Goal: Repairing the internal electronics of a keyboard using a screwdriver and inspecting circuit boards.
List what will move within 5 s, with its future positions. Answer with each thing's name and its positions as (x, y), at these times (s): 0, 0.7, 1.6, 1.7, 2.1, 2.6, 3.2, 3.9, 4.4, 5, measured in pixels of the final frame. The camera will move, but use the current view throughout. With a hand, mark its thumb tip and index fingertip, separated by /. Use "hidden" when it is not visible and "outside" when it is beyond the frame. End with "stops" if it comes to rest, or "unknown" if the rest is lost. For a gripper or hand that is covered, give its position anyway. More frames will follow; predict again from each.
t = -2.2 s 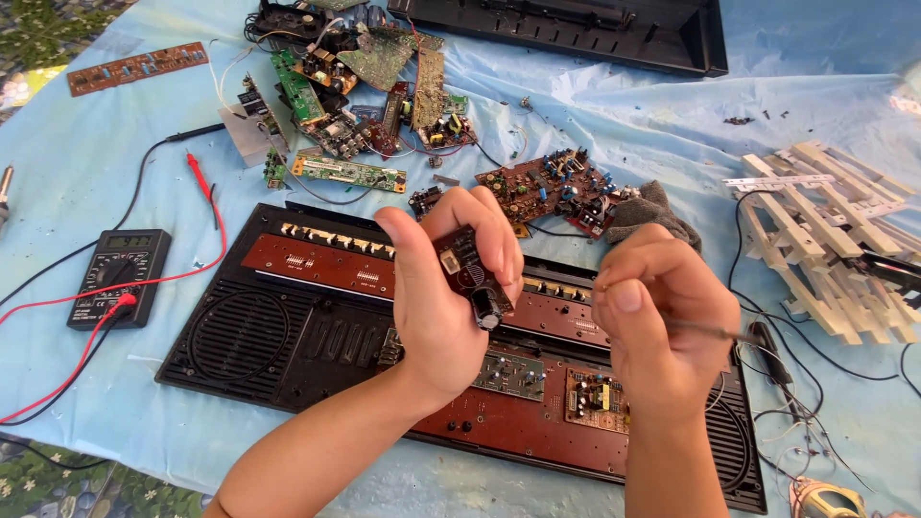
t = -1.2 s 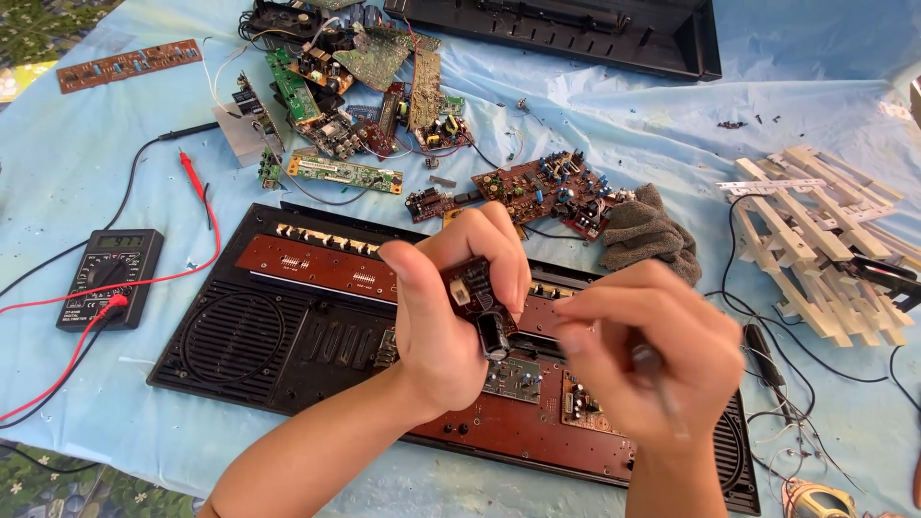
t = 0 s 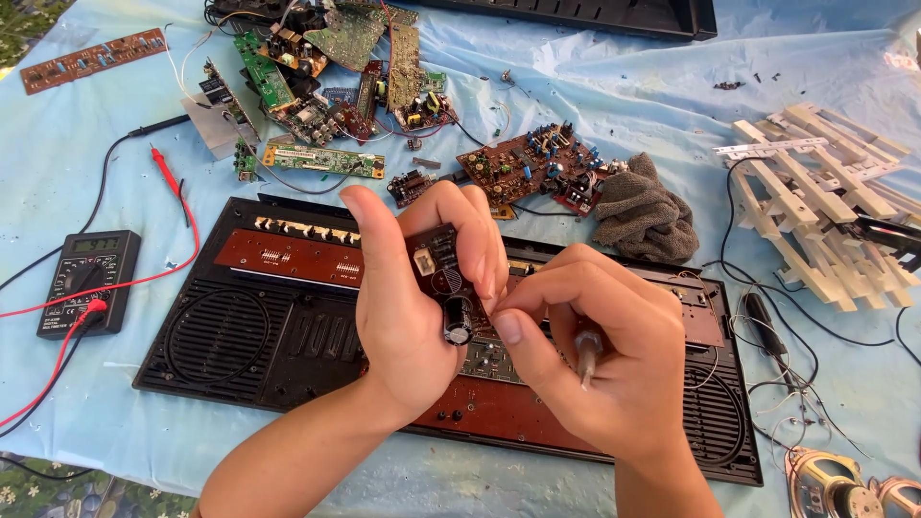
small brown circuit board with black capacitor: (445, 279) (370, 294) (368, 296) (367, 296) (377, 282) (387, 279) (385, 281) (386, 282) (397, 286) (434, 255)
clear-handled screwdriver: (587, 345) (492, 319) (498, 321) (495, 320) (492, 316) (505, 320) (504, 321) (510, 319) (504, 317) (784, 354)
left hand: (356, 197)/(467, 280) (234, 255)/(399, 283) (235, 254)/(396, 290) (239, 252)/(398, 291) (273, 211)/(406, 283) (287, 202)/(413, 276) (284, 201)/(420, 283) (286, 196)/(428, 288) (298, 209)/(439, 288) (399, 168)/(474, 241)
right hand: (503, 310)/(510, 318) (514, 314)/(514, 314) (526, 310)/(515, 311) (524, 311)/(513, 310) (513, 304)/(509, 305) (526, 305)/(521, 311) (523, 305)/(519, 310) (530, 306)/(528, 304) (524, 301)/(520, 307) (887, 342)/(867, 308)

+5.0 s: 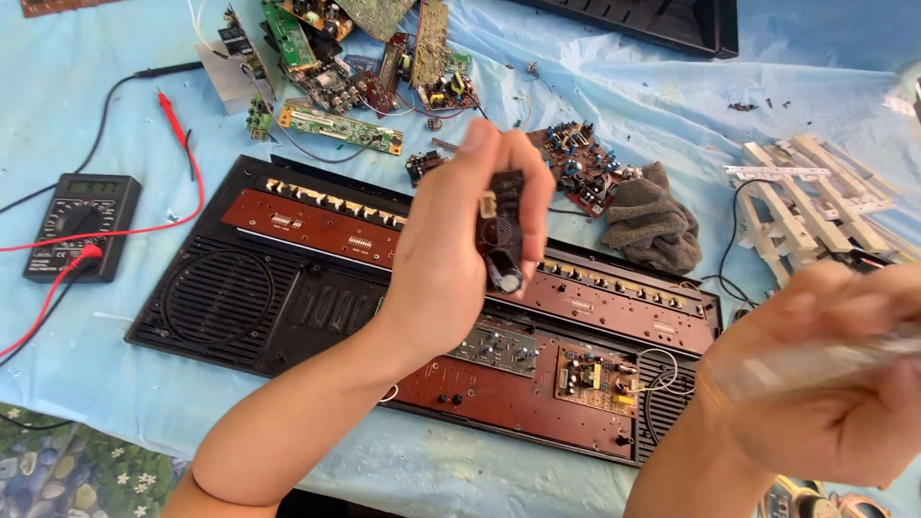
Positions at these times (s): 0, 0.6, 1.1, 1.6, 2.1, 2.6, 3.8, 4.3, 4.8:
small brown circuit board with black capacitor: (501, 230) (582, 296) (594, 318) (586, 304) (580, 297) (559, 292) (546, 294) stops
clear-handled screwdriver: (806, 366) (815, 430) (789, 391) (771, 363) (765, 348) (747, 371) (713, 401) (708, 404) (715, 410)
left hand: (486, 135)/(536, 221) (579, 202)/(612, 308) (602, 231)/(613, 331) (592, 219)/(604, 315) (588, 205)/(597, 307) (545, 192)/(586, 305) (513, 202)/(572, 305) (510, 199)/(570, 302) (510, 206)/(577, 310)
right hand: (908, 363)/(896, 329) (878, 437)/(722, 364) (810, 409)/(647, 371) (775, 382)/(629, 360) (751, 337)/(619, 356) (776, 422)/(602, 354) (695, 377)/(595, 366) (692, 377)/(596, 364) (705, 386)/(603, 371)

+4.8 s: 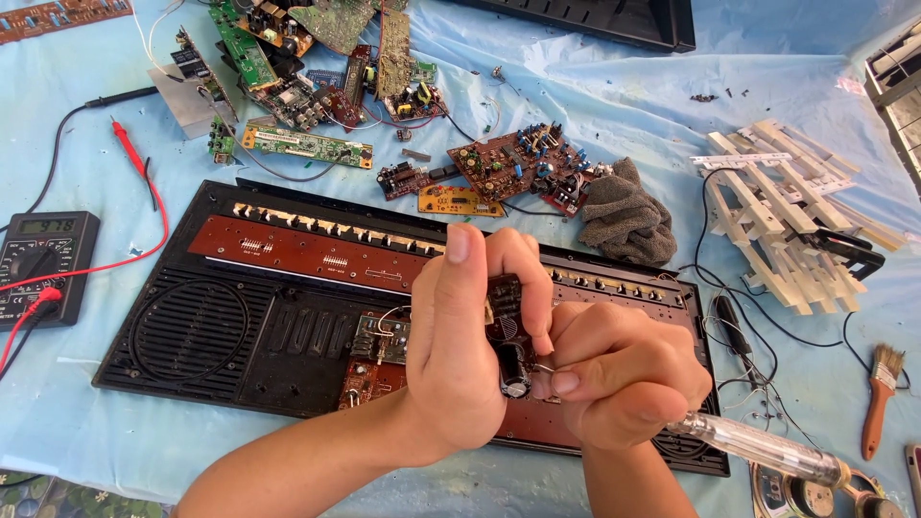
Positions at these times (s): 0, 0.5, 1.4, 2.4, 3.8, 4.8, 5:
clear-handled screwdriver: (685, 423) (685, 435) (668, 417) (661, 428) (680, 441) (672, 448) (663, 457)
left hand: (460, 239)/(541, 333) (457, 239)/(542, 339) (467, 222)/(539, 326) (474, 224)/(544, 327) (487, 228)/(548, 332) (476, 223)/(546, 320) (475, 224)/(545, 321)
right hand: (671, 403)/(576, 387) (670, 419)/(572, 392) (664, 385)/(569, 380) (652, 388)/(559, 384) (675, 414)/(570, 393) (674, 425)/(573, 390) (652, 435)/(564, 389)

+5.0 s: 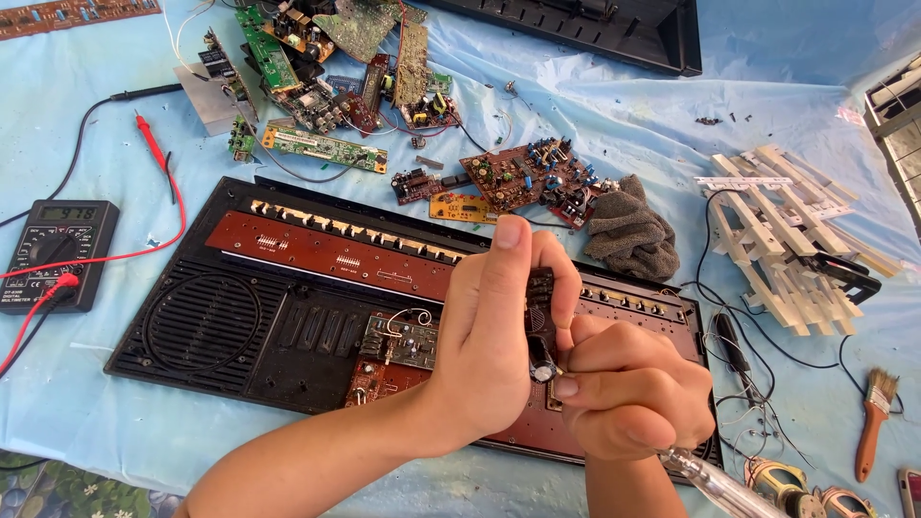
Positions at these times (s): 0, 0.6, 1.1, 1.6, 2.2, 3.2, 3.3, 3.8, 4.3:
small brown circuit board with black capacitor: (541, 321) (537, 330) (504, 325) (498, 330) (506, 339) (524, 340) (530, 342) stops
clear-handled screwdriver: (673, 458) (717, 473) (640, 442) (638, 438) (686, 457) (693, 437) (703, 453) (716, 469) (694, 474)
left hand: (508, 227)/(566, 323) (496, 237)/(570, 335) (427, 243)/(527, 321) (419, 248)/(524, 327) (432, 258)/(532, 335) (471, 251)/(556, 338) (481, 248)/(562, 344) (491, 248)/(570, 349) (492, 244)/(569, 342)
right hand: (665, 434)/(576, 391) (716, 457)/(596, 404) (608, 418)/(573, 387) (605, 414)/(572, 380) (669, 451)/(582, 393) (678, 413)/(577, 393) (689, 432)/(581, 398) (712, 457)/(595, 403) (681, 460)/(589, 400)

